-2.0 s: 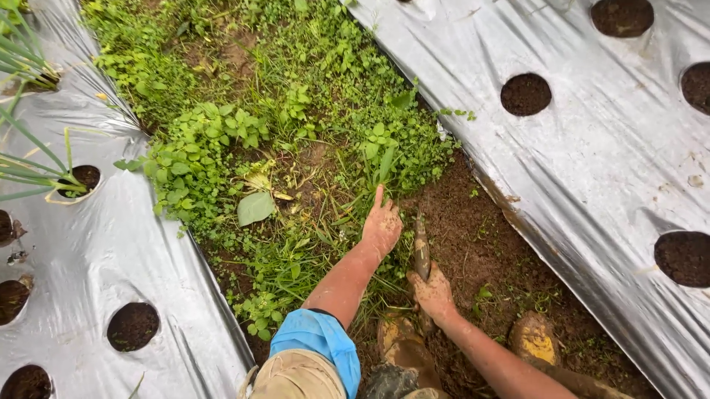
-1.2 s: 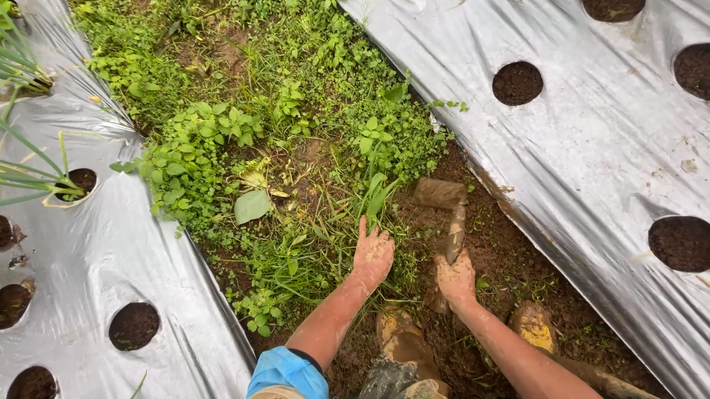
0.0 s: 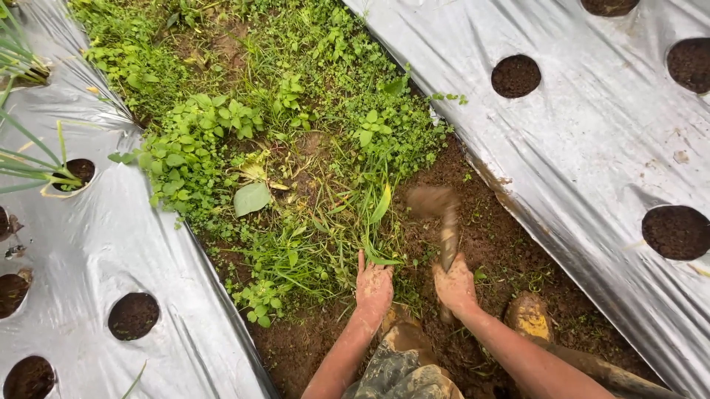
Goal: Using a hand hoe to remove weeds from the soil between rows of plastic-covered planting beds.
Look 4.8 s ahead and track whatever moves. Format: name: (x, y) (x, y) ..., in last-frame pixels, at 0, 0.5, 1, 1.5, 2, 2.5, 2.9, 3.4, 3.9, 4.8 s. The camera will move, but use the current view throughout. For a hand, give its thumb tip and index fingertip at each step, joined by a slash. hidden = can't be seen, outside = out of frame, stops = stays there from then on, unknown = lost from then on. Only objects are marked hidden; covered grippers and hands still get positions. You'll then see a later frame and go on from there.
muddy hand hoe with wooden handle: (449, 231) (441, 235) (450, 222) (429, 284) (441, 235) (417, 214) (415, 231) (431, 275) (421, 262) (450, 272)
bunch of grassy green weeds: (373, 229) (371, 233) (370, 237) (367, 239) (369, 244) (366, 246) (371, 257) (384, 272) (377, 270) (388, 278)
left hand: (389, 281)/(392, 270) (385, 287)/(388, 277) (390, 293)/(394, 278) (394, 295)/(395, 300) (397, 298)/(397, 294) (396, 301)/(398, 297) (407, 296)/(405, 299) (424, 307)/(424, 306) (405, 306)/(404, 303) (413, 306)/(406, 297)
right hand: (437, 266)/(448, 263) (436, 270)/(447, 262) (438, 262)/(449, 254) (430, 318)/(445, 294) (434, 276)/(444, 267) (414, 256)/(425, 245) (420, 274)/(429, 259) (453, 317)/(453, 286) (434, 299)/(440, 282) (471, 315)/(476, 293)

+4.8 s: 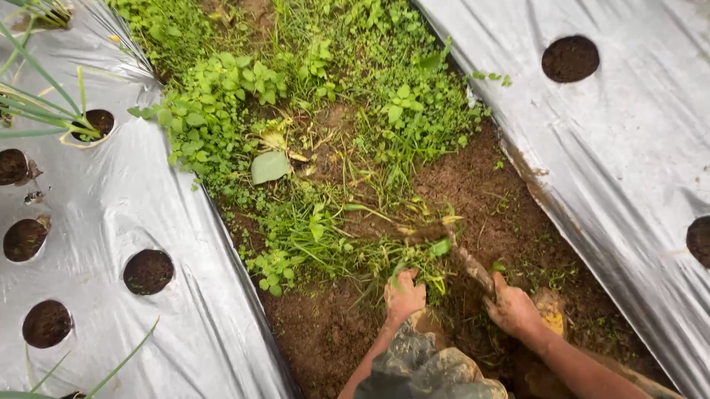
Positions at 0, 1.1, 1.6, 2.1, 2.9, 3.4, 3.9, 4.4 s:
muddy hand hoe with wooden handle: (467, 259) (472, 266) (468, 254) (459, 255) (463, 269) (487, 267) (481, 270) (472, 276)
bunch of grassy green weeds: (402, 259) (415, 247) (419, 257) (420, 254) (420, 259) (444, 243) (443, 237) (443, 230)
left hand: (424, 289)/(417, 279) (411, 267)/(431, 241) (427, 290)/(382, 261) (429, 254)/(433, 245) (421, 246)/(395, 264) (454, 224)/(418, 224) stops
right hand: (486, 304)/(493, 282) (473, 309)/(491, 286) (461, 291)/(479, 270) (465, 302)/(472, 284) (478, 311)/(479, 296) (481, 308)/(494, 290) (475, 307)/(489, 292) (462, 312)/(476, 300)

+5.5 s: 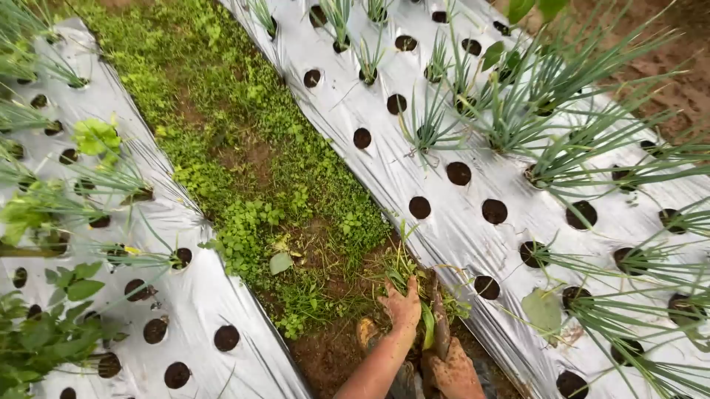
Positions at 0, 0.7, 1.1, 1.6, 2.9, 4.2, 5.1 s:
muddy hand hoe with wooden handle: (438, 313) (472, 331) (475, 354) (499, 378) outside outside outside
bunch of grassy green weeds: (413, 283) (451, 300) (454, 318) (488, 338) outside outside outside
left hand: (412, 277)/(381, 280) (448, 290)/(407, 287) (451, 302)/(408, 291) (489, 325)/(440, 301) outside outside outside
right hand: (430, 354)/(444, 342) (462, 397)/(491, 369) outside/(478, 394) outside outside outside outside

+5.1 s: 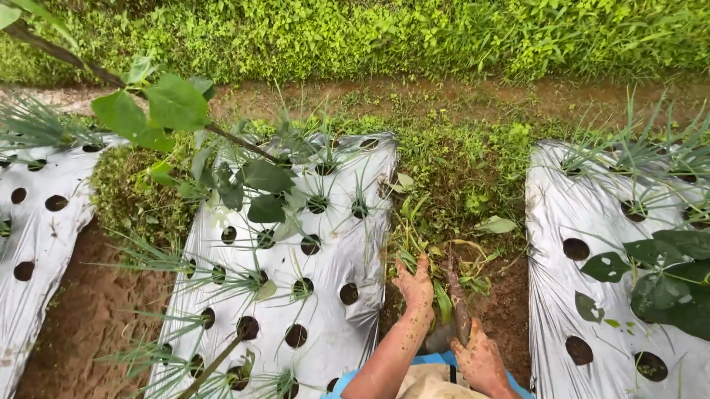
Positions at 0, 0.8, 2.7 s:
muddy hand hoe with wooden handle: (456, 290) (494, 186) hidden
bunch of grassy green weeds: (435, 264) (460, 162) hidden
left hand: (423, 255)/(394, 259) (445, 168)/(423, 183) outside
right hand: (450, 339)/(478, 317) (493, 216)/(510, 209) unknown

